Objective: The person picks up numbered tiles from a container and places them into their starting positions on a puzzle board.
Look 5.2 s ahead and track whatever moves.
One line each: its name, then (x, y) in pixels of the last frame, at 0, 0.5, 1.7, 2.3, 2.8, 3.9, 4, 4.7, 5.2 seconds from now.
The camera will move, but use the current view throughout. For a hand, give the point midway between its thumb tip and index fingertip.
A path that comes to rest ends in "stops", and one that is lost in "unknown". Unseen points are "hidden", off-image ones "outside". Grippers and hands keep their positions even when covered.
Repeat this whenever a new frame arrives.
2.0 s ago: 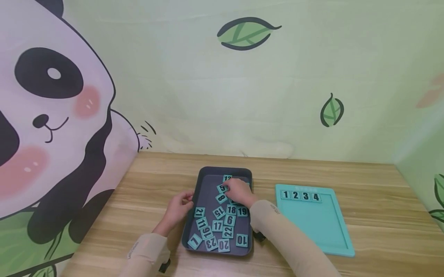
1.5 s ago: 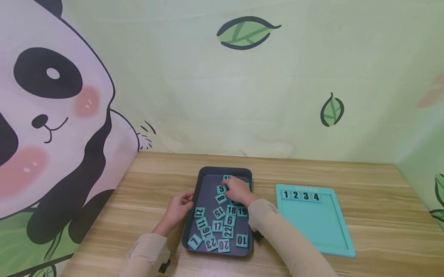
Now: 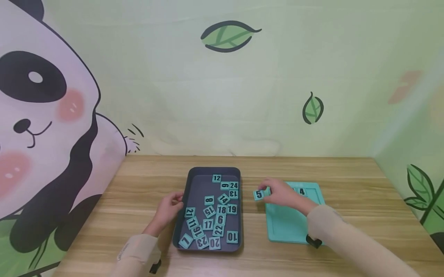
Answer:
teal number 5 tile: (259, 195) (286, 191) (312, 192) (311, 192) hidden (311, 192) stops
right hand: (255, 190) (279, 187) (304, 187) (304, 187) (281, 180) (223, 182) (221, 182) (216, 186) (216, 201)

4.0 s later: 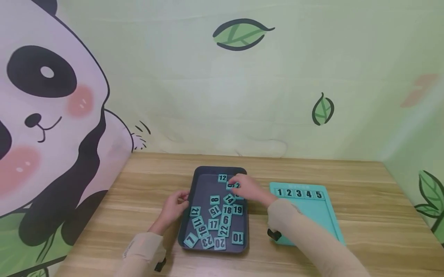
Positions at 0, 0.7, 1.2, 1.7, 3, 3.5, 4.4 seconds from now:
teal number 6 tile: (225, 220) (225, 220) (225, 220) (226, 220) (248, 198) (275, 199) (280, 202)
right hand: (227, 182) (222, 185) (222, 201) (224, 213) (245, 193) (269, 195) (274, 197)

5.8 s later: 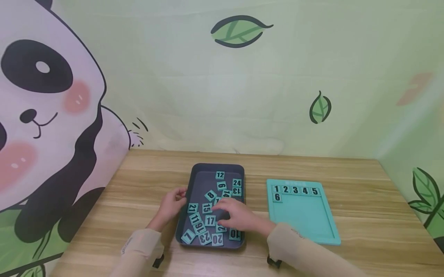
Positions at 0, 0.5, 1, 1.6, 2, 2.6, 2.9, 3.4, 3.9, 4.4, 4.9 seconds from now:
teal number 7 tile: (188, 236) (188, 236) (188, 238) (191, 232) (210, 217) (241, 206) (258, 201) (280, 197) (289, 198) stops
right hand: (213, 210) (194, 223) (188, 229) (191, 224) (208, 212) (238, 201) (253, 197) (273, 193) (281, 193) (279, 193) (263, 189)

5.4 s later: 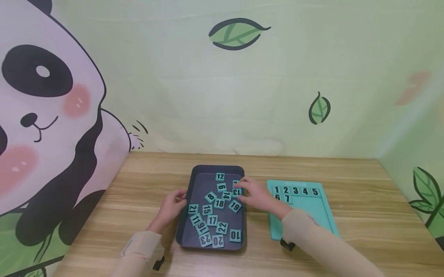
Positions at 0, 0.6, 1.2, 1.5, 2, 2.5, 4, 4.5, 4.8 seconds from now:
teal number 8 tile: (210, 197) (210, 197) (211, 197) (209, 198) (208, 199) (214, 201) (294, 195) (299, 199) (297, 199)
right hand: (233, 188) (211, 191) (208, 192) (209, 193) (208, 193) (213, 196) (287, 191) (291, 194) (290, 194)

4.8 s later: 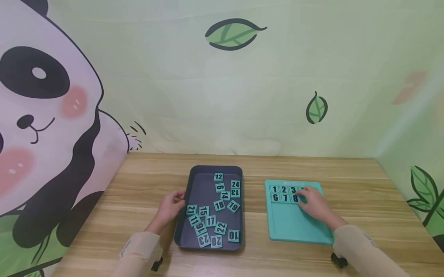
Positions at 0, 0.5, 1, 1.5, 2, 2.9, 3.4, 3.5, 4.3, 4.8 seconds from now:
teal number 9 tile: (220, 187) (220, 187) (220, 187) (220, 187) (220, 187) (218, 189) (217, 190) (216, 190) (228, 194) (254, 194)
right hand: (288, 194) (277, 188) (253, 185) (228, 183) (217, 184) (215, 184) (214, 186) (213, 186) (224, 190) (247, 190)

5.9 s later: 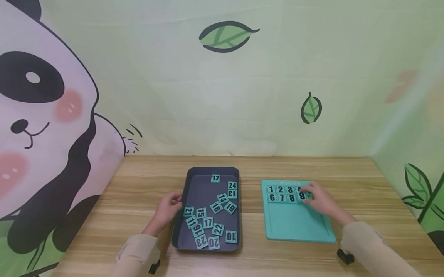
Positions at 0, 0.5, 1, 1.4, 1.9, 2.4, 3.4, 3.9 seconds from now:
right hand: (293, 191) (292, 193) (286, 189) (262, 194) (237, 208) (225, 220) (221, 227) (222, 230)

